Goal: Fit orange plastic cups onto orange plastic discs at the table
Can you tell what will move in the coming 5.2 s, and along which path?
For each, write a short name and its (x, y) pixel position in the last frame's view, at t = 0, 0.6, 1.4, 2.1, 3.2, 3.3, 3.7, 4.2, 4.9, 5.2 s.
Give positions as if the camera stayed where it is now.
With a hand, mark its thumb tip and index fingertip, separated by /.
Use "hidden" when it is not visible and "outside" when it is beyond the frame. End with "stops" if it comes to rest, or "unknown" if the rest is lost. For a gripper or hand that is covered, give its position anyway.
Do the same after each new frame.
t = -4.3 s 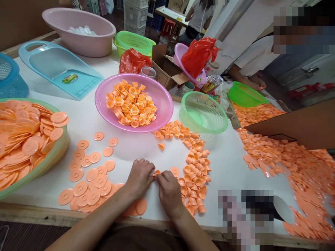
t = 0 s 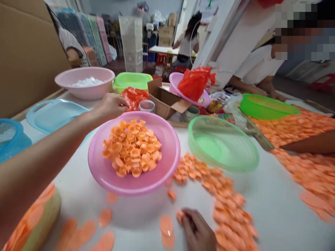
orange plastic cup: hidden (176, 230) (161, 213) (155, 202) hidden hidden hidden hidden hidden hidden
orange plastic disc: (166, 224) (164, 222) (160, 216) (154, 201) hidden hidden hidden hidden hidden hidden
orange plastic disc: (168, 240) (168, 240) (168, 240) (168, 240) (161, 231) (160, 229) (130, 207) hidden hidden hidden
orange plastic cup: (172, 195) (172, 195) (172, 195) (169, 191) (164, 225) (161, 223) (136, 197) hidden hidden hidden
orange plastic disc: (112, 197) (112, 197) (112, 197) (112, 197) (112, 197) (112, 197) (113, 198) (115, 199) (162, 231) (162, 234)
orange plastic cup: hidden hidden hidden hidden hidden hidden (165, 187) (173, 220) (168, 232) (164, 234)
left hand: (126, 107)/(127, 107) (160, 229)/(166, 221) (157, 216)/(162, 210) (146, 202)/(148, 207) (160, 236)/(160, 232) (161, 234)/(161, 231) (129, 210)/(130, 199) (115, 209)/(117, 211) (163, 238)/(159, 236) (161, 236)/(160, 235)

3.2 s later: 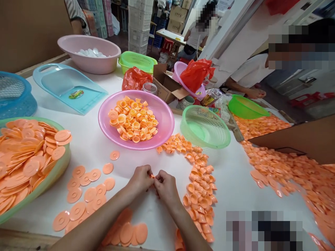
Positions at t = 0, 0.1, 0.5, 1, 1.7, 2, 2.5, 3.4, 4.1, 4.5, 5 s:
orange plastic disc: (152, 177) (151, 176) (135, 152) hidden hidden hidden hidden hidden hidden hidden hidden
orange plastic cup: (153, 176) (152, 175) (138, 151) hidden hidden hidden hidden hidden hidden hidden hidden
orange plastic disc: (115, 155) (115, 155) (116, 155) (117, 156) (152, 179) (152, 180) (154, 179) hidden hidden hidden hidden
orange plastic cup: hidden hidden (159, 149) (162, 172) (157, 178) (154, 179) (155, 180) hidden hidden hidden hidden
orange plastic disc: (108, 168) (108, 168) (108, 168) (108, 168) (108, 168) (108, 168) (108, 168) (132, 172) (136, 179) (141, 176) (142, 183)
orange plastic cup: hidden hidden hidden hidden hidden hidden hidden hidden (138, 196) (150, 193) (145, 183)
left hand: (151, 180)/(152, 177) (152, 179)/(152, 177) (134, 153)/(136, 148) (118, 160)/(119, 162) (152, 182)/(150, 180) (152, 180)/(151, 180) (150, 178)/(153, 179) (126, 175)/(129, 176) (126, 184)/(134, 181) (138, 179)/(136, 184) (140, 183)/(139, 186)
right hand: (155, 178)/(156, 182) (154, 178)/(155, 183) (160, 155)/(158, 157) (163, 172)/(161, 174) (160, 182)/(154, 184) (158, 183)/(151, 184) (157, 183)/(150, 182) (165, 145)/(166, 144) (160, 189)/(153, 180) (154, 195)/(147, 191) (146, 181)/(147, 182)

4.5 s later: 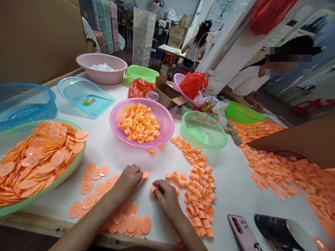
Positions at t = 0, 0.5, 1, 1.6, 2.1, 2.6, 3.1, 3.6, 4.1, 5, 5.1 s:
orange plastic cup: (154, 189) (149, 180) (146, 176) hidden hidden hidden hidden hidden hidden hidden hidden
orange plastic cup: (152, 151) (152, 151) (152, 151) (152, 151) (156, 178) (152, 177) (153, 173) hidden hidden hidden hidden
orange plastic disc: hidden (117, 179) (117, 179) (117, 179) (142, 175) (149, 177) (152, 174) hidden hidden hidden hidden
orange plastic cup: (161, 147) (161, 147) (161, 147) (161, 147) (161, 147) (161, 147) (161, 147) (163, 147) (154, 185) (149, 179) (149, 179)
orange plastic disc: hidden hidden hidden hidden hidden hidden hidden (142, 192) (146, 186) (148, 177) (148, 176)
left hand: (143, 176)/(141, 181) (145, 180)/(144, 182) (145, 176)/(148, 180) (124, 117)/(121, 115) (138, 175)/(138, 180) (151, 177)/(153, 178) (150, 174)/(152, 177) (142, 126)/(143, 128) (146, 189)/(143, 193) (145, 179)/(148, 180) (146, 179)/(147, 182)
right hand: (158, 191)/(151, 186) (150, 178)/(151, 179) (148, 176)/(148, 180) (155, 153)/(152, 150) (158, 176)/(156, 176) (155, 175)/(156, 178) (153, 174)/(155, 178) (164, 147)/(163, 146) (156, 181)/(155, 182) (152, 178)/(151, 180) (152, 178)/(150, 181)

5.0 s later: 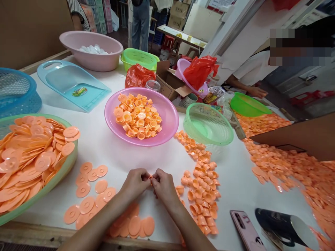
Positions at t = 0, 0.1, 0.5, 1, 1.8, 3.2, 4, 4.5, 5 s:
orange plastic cup: hidden hidden hidden (152, 158) (172, 185) (162, 177) hidden hidden hidden
left hand: (147, 180)/(150, 181) (147, 179)/(149, 183) (146, 175)/(147, 181) (116, 148)/(115, 143) (142, 186)/(145, 173) (158, 182)/(160, 183) (150, 178)/(151, 180) (150, 175)/(152, 180) (153, 176)/(153, 181)
right hand: (154, 178)/(153, 181) (154, 178)/(153, 181) (153, 169)/(153, 172) (150, 160)/(150, 159) (173, 182)/(173, 180) (166, 179)/(159, 177) (164, 175)/(164, 177) (159, 175)/(159, 178) (158, 175)/(157, 179)

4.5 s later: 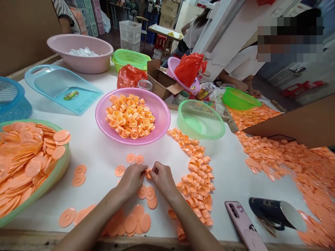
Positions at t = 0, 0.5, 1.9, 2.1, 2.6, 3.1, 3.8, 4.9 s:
left hand: (144, 173)/(146, 177) (147, 173)/(148, 178) (149, 167)/(148, 170) (148, 167)/(148, 170) (149, 165)/(148, 170) (131, 124)/(130, 122) (155, 170)/(156, 168) (153, 163)/(155, 166)
right hand: (154, 172)/(153, 174) (152, 172)/(152, 176) (153, 166)/(153, 167) (153, 167)/(152, 168) (152, 166)/(149, 167) (183, 178)/(182, 182) (160, 166)/(159, 167) (157, 166)/(155, 168)

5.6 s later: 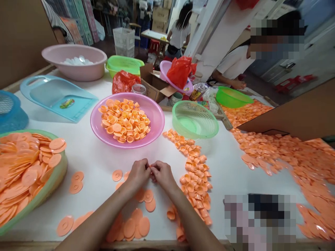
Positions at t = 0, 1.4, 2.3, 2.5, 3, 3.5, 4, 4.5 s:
orange plastic cup: hidden hidden hidden hidden hidden (160, 233) (153, 235) (161, 190)
left hand: (149, 169)/(149, 171) (154, 174)/(154, 173) (154, 170)/(155, 174) (152, 167)/(155, 172) (132, 176)/(135, 176) (145, 176)/(150, 177) (148, 185)/(152, 189) (149, 180)/(150, 183)
right hand: (154, 167)/(151, 169) (161, 172)/(158, 172) (157, 175)/(153, 178) (165, 184)/(160, 182) (173, 214)/(168, 219) (172, 225)/(165, 230) (159, 221)/(156, 230) (163, 192)/(161, 195)

